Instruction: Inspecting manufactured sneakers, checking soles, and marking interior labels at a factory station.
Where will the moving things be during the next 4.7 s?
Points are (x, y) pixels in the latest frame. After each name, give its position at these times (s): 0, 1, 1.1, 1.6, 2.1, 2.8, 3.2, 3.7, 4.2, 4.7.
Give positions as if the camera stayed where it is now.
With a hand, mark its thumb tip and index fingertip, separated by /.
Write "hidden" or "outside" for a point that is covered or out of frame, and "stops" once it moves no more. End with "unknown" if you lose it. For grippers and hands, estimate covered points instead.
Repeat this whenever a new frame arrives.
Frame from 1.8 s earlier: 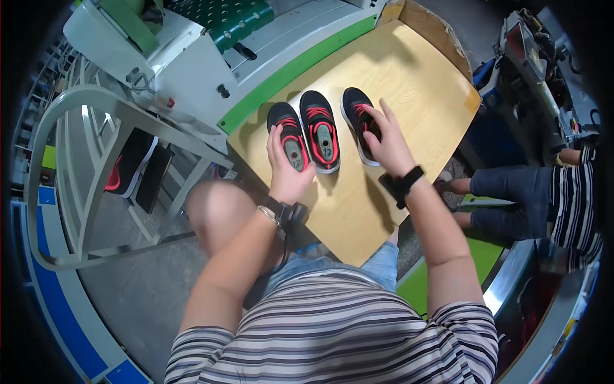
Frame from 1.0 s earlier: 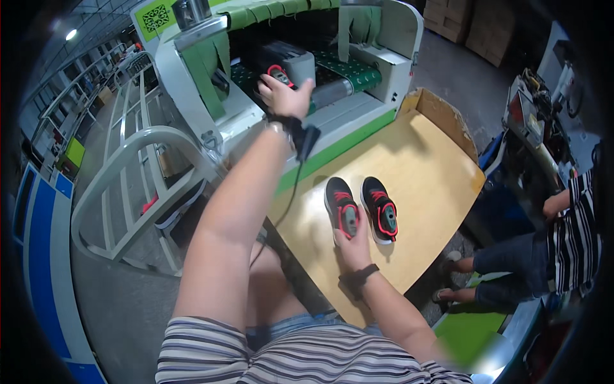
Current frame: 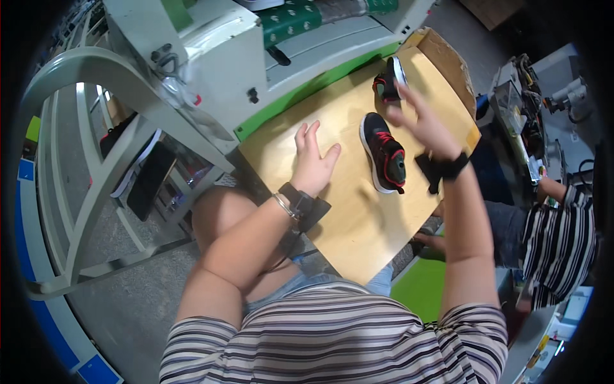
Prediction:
black sneaker with red laces: (384, 154) (339, 151) (340, 151) (337, 155) (328, 161) (329, 162) (336, 158) (333, 171) stops
black sneaker with red laces: (389, 82) (420, 115) (403, 135) (378, 159) (370, 164) (376, 168) (379, 160) (373, 167) stops
black sneaker with red laces: hidden hidden hidden hidden hidden (399, 122) (399, 122) (398, 114) (428, 128) (314, 5)
left hand: (337, 146)/(316, 123) (365, 185)/(336, 135) (368, 186)/(339, 136) (349, 182)/(336, 139) (334, 169)/(321, 132) (332, 170)/(321, 134) (353, 180)/(334, 141) (331, 140)/(316, 127) (323, 122)/(331, 110) (275, 4)/(325, 20)
right hand: (390, 112)/(394, 84) (415, 126)/(427, 123) (399, 151)/(413, 144) (352, 183)/(371, 158) (345, 183)/(374, 162) (349, 185)/(374, 164) (359, 183)/(383, 162) (375, 142)/(402, 117) (422, 149)/(427, 136) (358, 194)/(384, 167)

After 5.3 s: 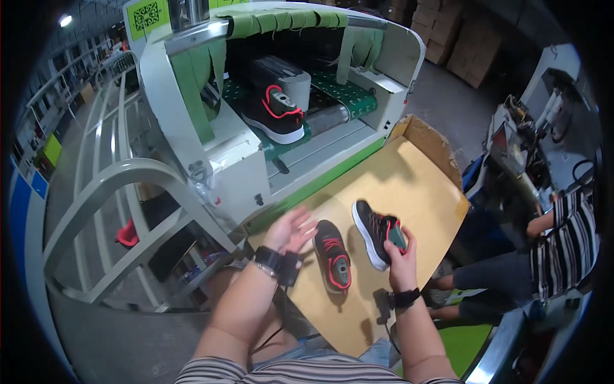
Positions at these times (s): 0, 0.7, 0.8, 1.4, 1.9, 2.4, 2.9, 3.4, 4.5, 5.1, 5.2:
black sneaker with red laces: (378, 233) (333, 78) (333, 78) (333, 78) (333, 78) (333, 78) (333, 78) hidden hidden hidden hidden
black sneaker with red laces: hidden (472, 197) (472, 197) (472, 197) (378, 238) (357, 266) stops
left hand: (298, 208)/(305, 207) (322, 220)/(313, 205) (318, 220)/(308, 206) (326, 231)/(318, 218) (322, 225)/(312, 212) (345, 235)/(330, 216) (322, 240)/(320, 225) (321, 244)/(317, 228) (331, 241)/(324, 224) stops
right hand: (388, 243)/(402, 228) (329, 176)/(324, 150) (330, 236)/(326, 211) (363, 236)/(366, 216) (377, 232)/(402, 224) (378, 267)/(383, 231) unknown

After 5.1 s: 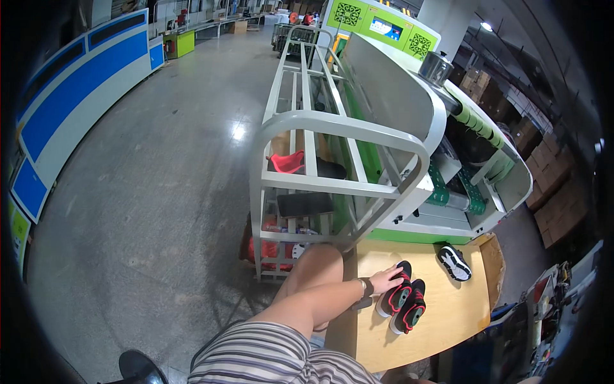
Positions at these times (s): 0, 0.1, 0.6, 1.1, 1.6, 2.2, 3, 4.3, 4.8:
black sneaker with red laces: (454, 262) (454, 262) (454, 262) (454, 262) (454, 262) (454, 262) (454, 262) (454, 262) (452, 283)
black sneaker with red laces: hidden hidden hidden hidden hidden (498, 272) (465, 278) (459, 177) (459, 177)
left hand: (402, 280)/(402, 267) (402, 282)/(400, 269) (401, 282)/(400, 269) (399, 283)/(399, 270) (407, 286)/(408, 274) (388, 277)/(391, 268) (430, 256)/(430, 255) (424, 205)/(437, 211) (427, 223)/(432, 226)
right hand: (470, 312)/(483, 287) (468, 315)/(480, 290) (466, 318)/(478, 294) (470, 315)/(481, 292) (476, 326)/(487, 305) (549, 314)/(558, 295) (468, 278)/(467, 292) (452, 215)/(471, 211) (412, 313)/(436, 304)

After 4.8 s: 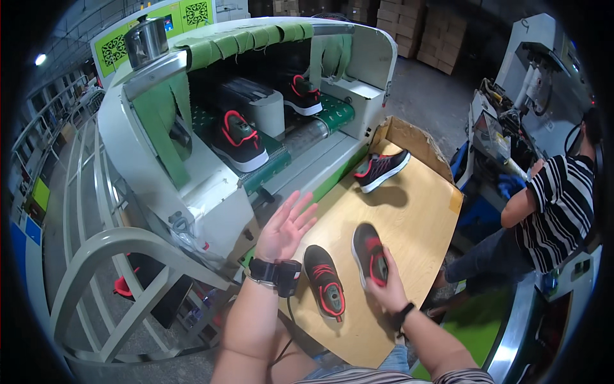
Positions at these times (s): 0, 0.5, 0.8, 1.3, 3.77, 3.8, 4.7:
black sneaker with red laces: (324, 281) (324, 281) (324, 279) (363, 153) (306, 82) stops
black sneaker with red laces: (369, 255) (329, 214) (278, 187) (259, 177) (198, 109) stops
black sneaker with red laces: (382, 170) (382, 170) (382, 170) (382, 170) (297, 195) (302, 193) (275, 159)
black sneaker with red laces: hidden hidden hidden hidden (371, 182) (371, 182) (385, 225)
left hand: (284, 204)/(299, 193) (306, 232)/(350, 219) (266, 202)/(308, 189) (276, 209)/(289, 187) (263, 199)/(304, 183) (267, 197)/(308, 182) (281, 192)/(287, 184)
right hand: (369, 280)/(387, 248) (363, 266)/(396, 209) (325, 304)/(341, 272) (383, 158)/(394, 139) (328, 199)/(331, 184) (327, 195)/(333, 178) (384, 245)/(401, 230)

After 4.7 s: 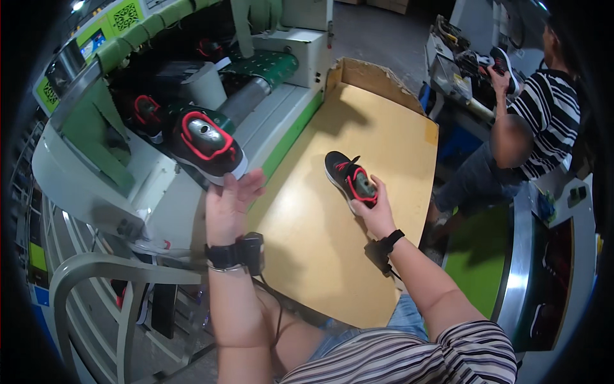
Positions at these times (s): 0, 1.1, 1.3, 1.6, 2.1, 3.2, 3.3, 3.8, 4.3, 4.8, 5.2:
black sneaker with red laces: (204, 144) (136, 128) stops
black sneaker with red laces: (350, 180) (222, 57) (222, 57) (222, 57) (222, 57) (222, 57) hidden hidden hidden hidden hidden
black sneaker with red laces: hidden hidden hidden (342, 136) (342, 136) (318, 192) (316, 223) (322, 230) stops
left hand: (228, 174)/(235, 162) (256, 182)/(261, 173) (258, 184)/(264, 175) (249, 187)/(254, 178) (249, 185)/(253, 178) (241, 179)/(247, 170) (243, 180)/(247, 172) (248, 181)/(252, 174) stops
right hand: (355, 200)/(370, 180) (339, 317)/(320, 275) (335, 315)/(316, 275) unknown

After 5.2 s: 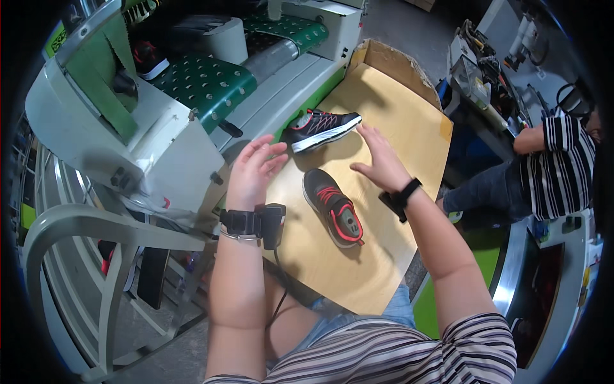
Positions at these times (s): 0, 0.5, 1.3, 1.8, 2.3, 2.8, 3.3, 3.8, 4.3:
black sneaker with red laces: (333, 207) (333, 207) (333, 206) (343, 100) (265, 6) (265, 6) (265, 6) (265, 6) hidden
black sneaker with red laces: (322, 130) (320, 141) (247, 103) (203, 79) (186, 67) stops
black sneaker with red laces: hidden hidden hidden hidden (350, 87) (350, 87) (341, 125) (354, 151) (302, 216)
left hand: (265, 144)/(270, 137) (272, 144)/(279, 137) (214, 119)/(252, 95) (231, 115)/(256, 98) (233, 127)/(252, 111) (263, 139)/(270, 133) stops
right hand: (353, 166)/(361, 128) (347, 157)/(353, 134) (339, 239)/(350, 197) (374, 111)/(385, 89) (298, 55)/(310, 19) (313, 151)/(324, 122) (312, 131)/(334, 108) (337, 142)/(376, 142) (314, 239)/(316, 196)

